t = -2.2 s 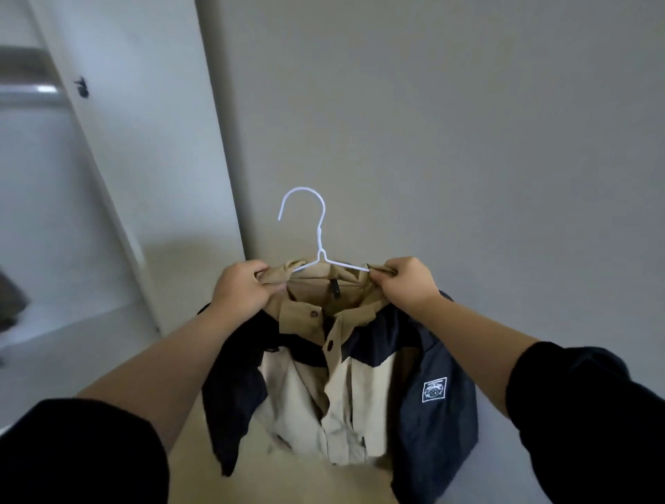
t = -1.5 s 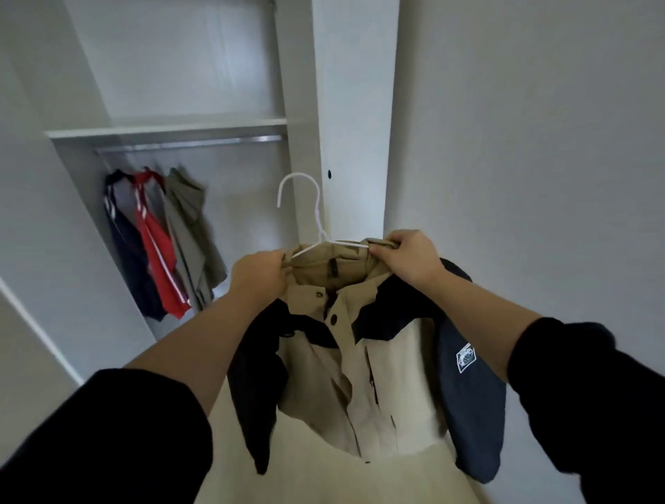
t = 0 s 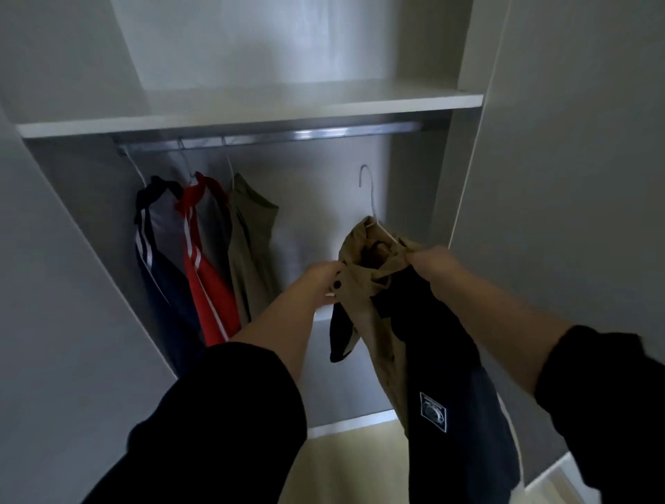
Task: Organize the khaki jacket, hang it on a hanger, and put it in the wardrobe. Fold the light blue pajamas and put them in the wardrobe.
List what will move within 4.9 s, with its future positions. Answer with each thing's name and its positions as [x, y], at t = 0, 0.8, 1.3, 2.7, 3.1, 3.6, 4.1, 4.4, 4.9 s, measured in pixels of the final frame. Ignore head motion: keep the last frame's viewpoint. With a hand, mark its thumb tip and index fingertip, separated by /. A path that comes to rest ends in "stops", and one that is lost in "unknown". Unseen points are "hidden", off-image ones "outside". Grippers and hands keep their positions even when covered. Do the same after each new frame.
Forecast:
khaki and black jacket on a white hanger: [416, 348] [333, 281] [319, 279] [298, 276] [298, 276] hidden hidden hidden hidden
left hand: [350, 270]/[351, 274] [255, 185]/[257, 193] [244, 160]/[240, 127] [372, 266]/[373, 225] outside unknown
right hand: [405, 257]/[407, 264] [303, 177]/[305, 181] [291, 180]/[295, 187] [419, 279]/[435, 266] outside unknown

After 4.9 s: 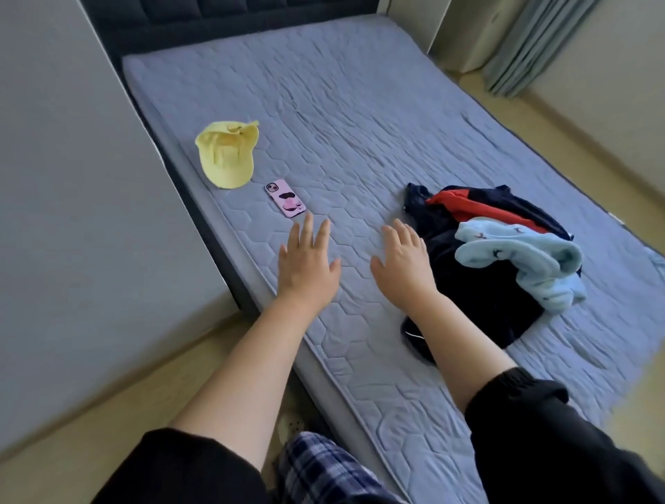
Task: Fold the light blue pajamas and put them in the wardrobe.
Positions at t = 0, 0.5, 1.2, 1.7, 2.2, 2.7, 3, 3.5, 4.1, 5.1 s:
light blue fleece pajama top: [528, 258] [528, 258] [528, 258] [536, 309] [491, 329] [464, 306] [469, 324] [409, 381] [401, 365] [375, 333]
left hand: [336, 255]/[321, 214] [343, 280]/[334, 254] [408, 316]/[396, 292] [402, 304]/[388, 288] [330, 303]/[357, 293] [358, 316]/[355, 309] [359, 303]/[351, 291] [331, 301]/[309, 282] [364, 315]/[342, 284] [393, 339]/[396, 308]
right hand: [375, 254]/[388, 224] [370, 282]/[374, 258] [459, 285]/[463, 263] [456, 254]/[446, 252] [359, 281]/[350, 266] [394, 312]/[389, 293] [380, 281]/[368, 269] [323, 282]/[316, 279] [384, 296]/[382, 279] [402, 341]/[407, 297]

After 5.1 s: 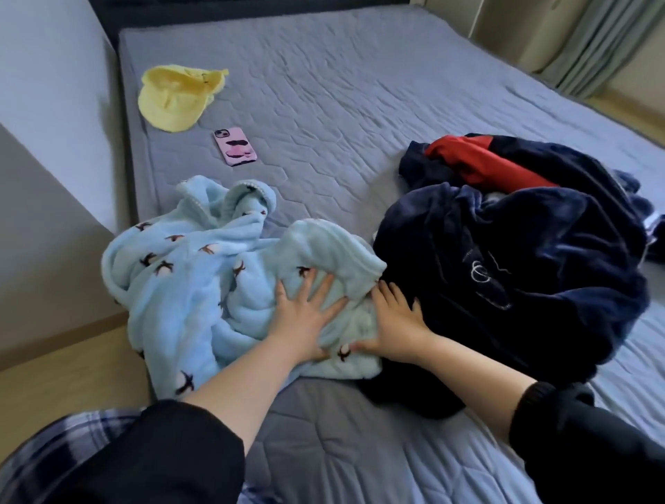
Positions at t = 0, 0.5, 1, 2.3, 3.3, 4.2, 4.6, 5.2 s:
light blue fleece pajama top: [239, 291] [233, 282] [231, 283] [240, 317] [235, 304] [11, 313] hidden hidden
pile of navy and red clothes: [514, 255] [521, 241] [526, 237] [444, 235] stops
left hand: [338, 346]/[347, 291] [314, 312]/[330, 276] [327, 327]/[331, 274] [252, 295]/[257, 282] [245, 306]/[244, 284] [8, 61]/[125, 120] unknown
right hand: [345, 347]/[370, 278] [435, 288]/[413, 257] [397, 292]/[402, 251] [294, 249]/[298, 247] [277, 203]/[273, 215] outside outside unknown

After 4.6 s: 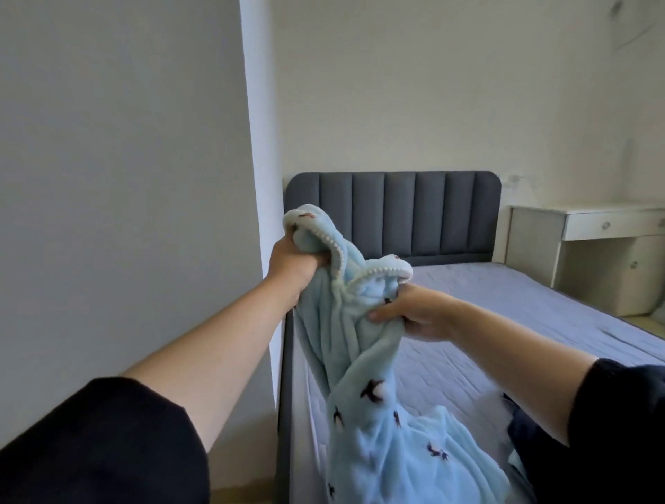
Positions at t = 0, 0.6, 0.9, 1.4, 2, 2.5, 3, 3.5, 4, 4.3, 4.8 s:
light blue fleece pajama top: [364, 385] [310, 250] [312, 228] [351, 210] [366, 451] [367, 373] [358, 418] [365, 418] [368, 418] [359, 418] [364, 429]
left hand: [336, 253]/[325, 242] [240, 119]/[232, 123] [187, 102]/[190, 102] [215, 15]/[212, 23] [290, 347]/[294, 347] [315, 280]/[312, 277] [367, 457]/[358, 432] [390, 491]/[374, 449] outside/[381, 473] outside/[370, 474] outside
right hand: [364, 321]/[353, 302] [372, 139]/[371, 146] [393, 102]/[399, 107] [443, 28]/[448, 51] [436, 359]/[441, 364] [395, 272]/[394, 265] [388, 472]/[394, 443] [509, 344]/[530, 344] outside [459, 503]/[452, 489] outside

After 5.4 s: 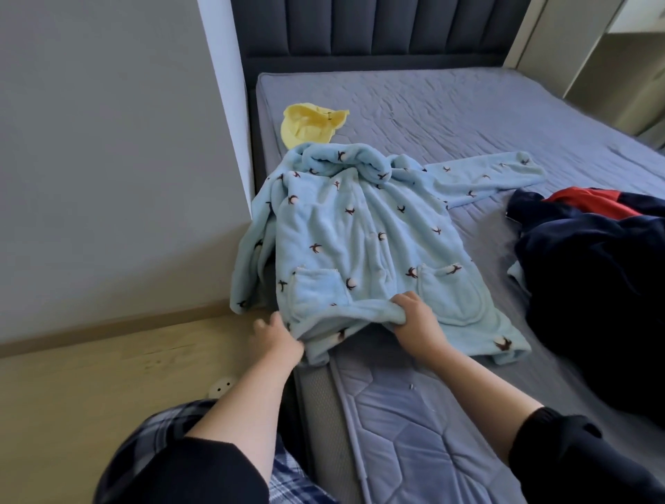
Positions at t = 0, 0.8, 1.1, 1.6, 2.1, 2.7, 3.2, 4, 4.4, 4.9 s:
light blue fleece pajama top: [366, 247] [365, 259] [368, 256] [374, 255] [376, 260] [378, 259] [376, 264] [374, 263] [366, 262] [366, 259]
left hand: [296, 341]/[279, 316] [319, 370]/[336, 317] [384, 378]/[389, 319] [377, 346]/[390, 339] [386, 355]/[406, 348] [384, 313]/[379, 319] [359, 334]/[368, 316] [304, 293]/[288, 278] [263, 264]/[254, 258] [241, 244]/[252, 243]
right hand: [386, 319]/[389, 315] [396, 369]/[382, 329] [470, 361]/[460, 318] [549, 329]/[542, 323] [534, 366]/[524, 361] [423, 371]/[407, 358] [392, 349]/[409, 357] [327, 258]/[332, 239] [317, 272]/[322, 251] [316, 274]/[321, 253]

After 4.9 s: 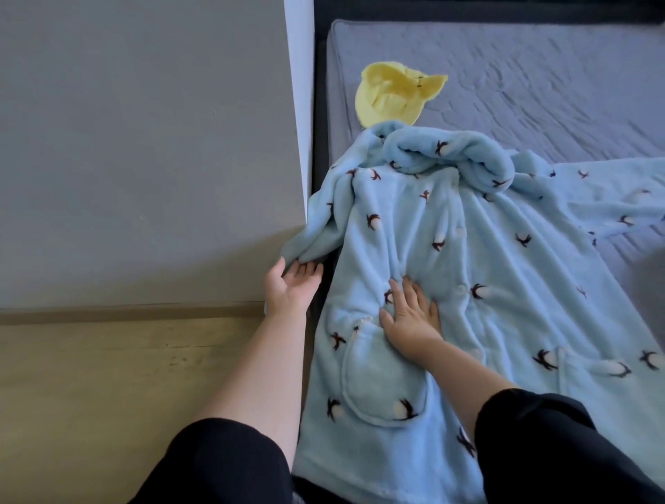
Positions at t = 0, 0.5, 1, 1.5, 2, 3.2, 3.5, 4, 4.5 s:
light blue fleece pajama top: [457, 301] [463, 302] [463, 309] [478, 328] [479, 327] [493, 333] [489, 329] [487, 327] [500, 336]
left hand: [289, 253]/[303, 251] [237, 205]/[235, 209] [397, 314]/[409, 306] [403, 305]/[403, 293] [412, 338]/[422, 325] [517, 382]/[529, 402] [493, 396]/[508, 409] [486, 406]/[500, 415] outside/[595, 461]
right hand: [382, 307]/[391, 276] [381, 306]/[390, 276] [548, 263]/[527, 269] [524, 307]/[513, 314] [583, 329]/[565, 318] [590, 350]/[596, 365] [629, 433]/outside [620, 365]/[642, 381] outside

